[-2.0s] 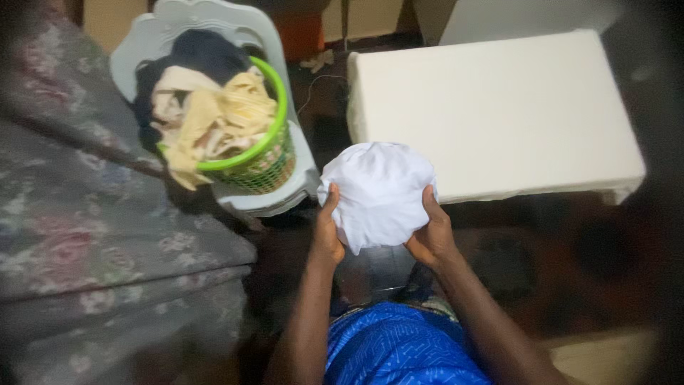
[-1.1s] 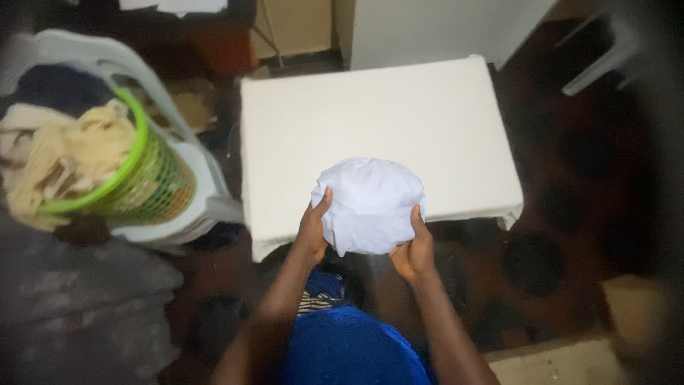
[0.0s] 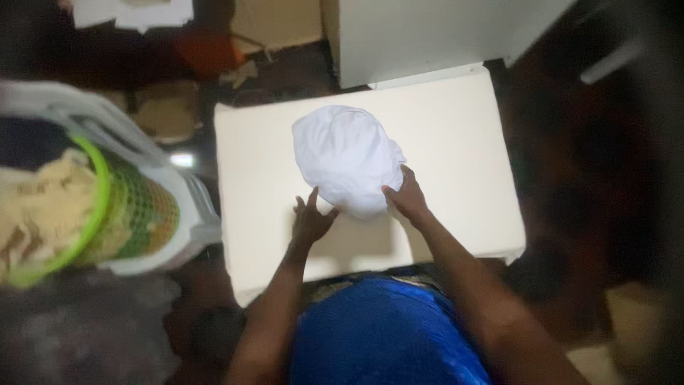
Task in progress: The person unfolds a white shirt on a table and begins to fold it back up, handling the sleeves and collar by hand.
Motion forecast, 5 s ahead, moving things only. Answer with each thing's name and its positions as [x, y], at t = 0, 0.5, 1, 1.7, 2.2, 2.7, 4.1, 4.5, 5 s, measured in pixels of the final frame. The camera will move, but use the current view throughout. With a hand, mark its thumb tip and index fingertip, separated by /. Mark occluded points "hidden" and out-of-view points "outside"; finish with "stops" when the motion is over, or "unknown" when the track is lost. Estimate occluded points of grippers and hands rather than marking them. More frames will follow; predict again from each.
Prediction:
white shirt: [347, 158] [330, 150] [324, 151] [322, 152] [315, 174] [320, 199] [328, 197] [343, 195] [325, 190]
left hand: [340, 212]/[314, 188] [343, 189]/[326, 182] [291, 162]/[284, 165] [299, 173]/[309, 171] [266, 149]/[282, 144] [210, 166]/[211, 166] [293, 204]/[301, 196] [292, 178]/[280, 170] [281, 121]/[277, 115]
right hand: [380, 185]/[404, 162] [355, 177]/[354, 173] [355, 175]/[361, 169] [337, 179]/[341, 144] [338, 161]/[366, 120] [367, 151]/[367, 155] [375, 162]/[373, 156] [387, 127]/[398, 122] [360, 152]/[373, 134]

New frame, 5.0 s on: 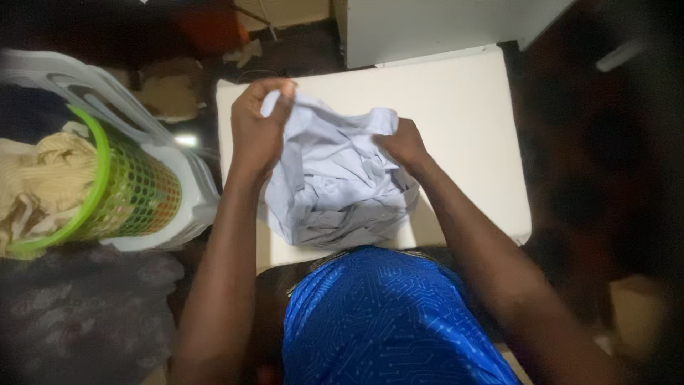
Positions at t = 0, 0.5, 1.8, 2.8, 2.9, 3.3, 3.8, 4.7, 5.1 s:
white shirt: [337, 173] [343, 147] [357, 144] [360, 143] [361, 144] [362, 147] [360, 143] [351, 145] [359, 147]
left hand: [296, 95]/[293, 89] [213, 110]/[199, 90] [269, 252]/[279, 237] [324, 207]/[315, 193] [319, 177]/[299, 171] [301, 157]/[293, 150] [384, 246]/[381, 219] [356, 157]/[366, 137] [382, 167]/[354, 136]
right hand: [374, 138]/[387, 121] [450, 109]/[446, 80] [509, 201]/[510, 194] [391, 209]/[394, 205] [388, 215]/[392, 208] [393, 241]/[407, 237] [362, 187]/[371, 164] [394, 181]/[399, 156] [396, 148]/[388, 164]

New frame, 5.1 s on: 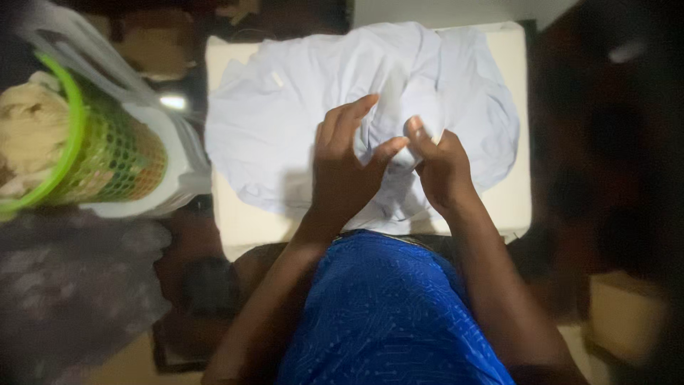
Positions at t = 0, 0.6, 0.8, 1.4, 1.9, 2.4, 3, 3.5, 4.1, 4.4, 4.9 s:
left hand: [402, 140]/[372, 102] [319, 113]/[342, 112] [311, 107]/[336, 107] [311, 111]/[336, 101] [319, 105]/[346, 98] [321, 114]/[345, 107] [288, 120]/[307, 107] [292, 121]/[308, 102] [321, 112]/[322, 98] [330, 111]/[347, 100] [325, 108]/[339, 101]
right hand: [415, 120]/[403, 138] [440, 114]/[433, 110] [451, 119]/[438, 107] [464, 123]/[441, 93] [431, 122]/[432, 113] [393, 140]/[399, 131] [411, 137]/[418, 98] [405, 163]/[417, 93] [425, 150]/[451, 78] [414, 136]/[444, 94] [383, 155]/[392, 148]

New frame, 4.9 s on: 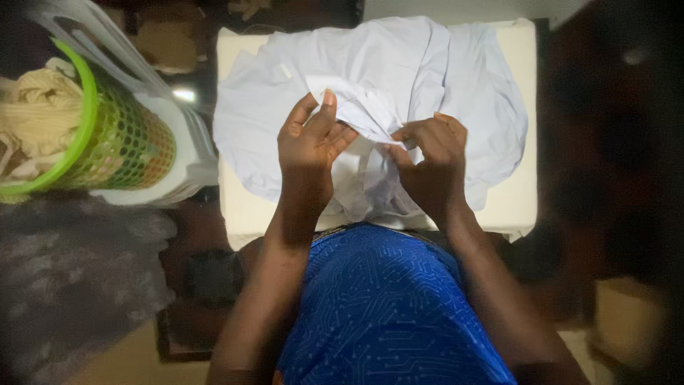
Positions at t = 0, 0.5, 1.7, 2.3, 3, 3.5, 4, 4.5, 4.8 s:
white shirt: [374, 112] [369, 115] [373, 125] [375, 123] [372, 123] [369, 121] [377, 122] [396, 114] [390, 113]
left hand: [331, 100]/[344, 94] [312, 84]/[319, 101] [375, 121]/[375, 108] [320, 112]/[368, 105] [322, 129]/[356, 122] [295, 103]/[316, 84] [297, 93]/[341, 96] [355, 141]/[345, 146] [405, 261]/[401, 260]
right hand: [387, 149]/[397, 142] [377, 156]/[376, 159] [383, 109]/[388, 97] [414, 103]/[430, 99] [369, 147]/[379, 126] [344, 194]/[352, 189] [388, 148]/[375, 133] [400, 134]/[401, 112] [394, 135]/[406, 114]

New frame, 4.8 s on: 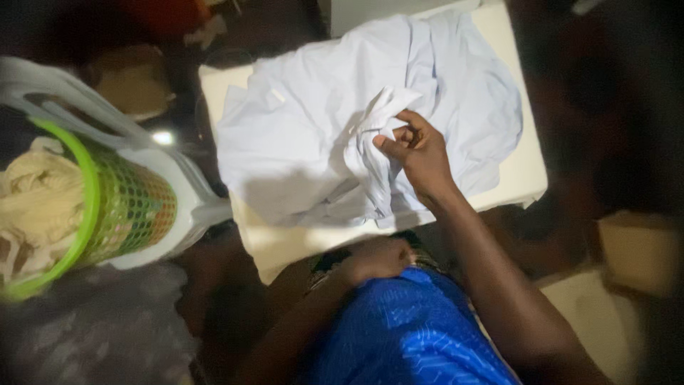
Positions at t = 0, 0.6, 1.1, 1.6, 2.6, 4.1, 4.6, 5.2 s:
white shirt: [372, 120] [371, 120] [369, 127] [355, 136] [356, 136] [358, 141] [361, 137] [377, 135]
left hand: [411, 260]/[407, 260] [398, 263]/[386, 260] [355, 164]/[351, 182] [255, 110]/[279, 96] [240, 101]/[271, 81] [278, 98]/[266, 125] [272, 124]/[281, 133] [334, 260]/[330, 245]
right hand: [379, 142]/[388, 117] [391, 134]/[396, 114] [385, 130]/[388, 101] [370, 130]/[368, 125] [380, 159]/[390, 160] [364, 165]/[373, 165] [378, 130]/[378, 164] [406, 58]/[365, 62]

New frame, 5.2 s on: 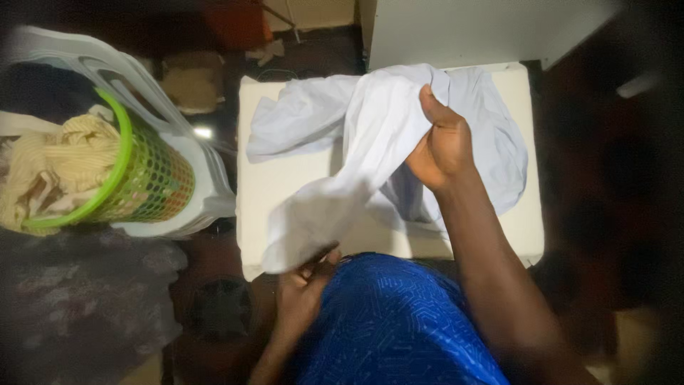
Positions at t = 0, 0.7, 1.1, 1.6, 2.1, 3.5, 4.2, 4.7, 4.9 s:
white shirt: [393, 150] [397, 142] [401, 136] stops
left hand: [336, 258]/[333, 246] [372, 140]/[374, 151] [350, 132]/[365, 137] [340, 156]/[370, 168] [361, 132]/[374, 134] [368, 142]/[376, 157] [364, 157]/[363, 146] [385, 172]/[376, 177] [380, 175]/[363, 184]
right hand: [429, 87]/[394, 86] [404, 150]/[391, 157] [415, 147]/[390, 157] [419, 132]/[407, 135] [416, 159]/[400, 150] [432, 132]/[404, 135] [443, 148]/[421, 140] [403, 153]/[409, 148] [414, 145]/[414, 148]

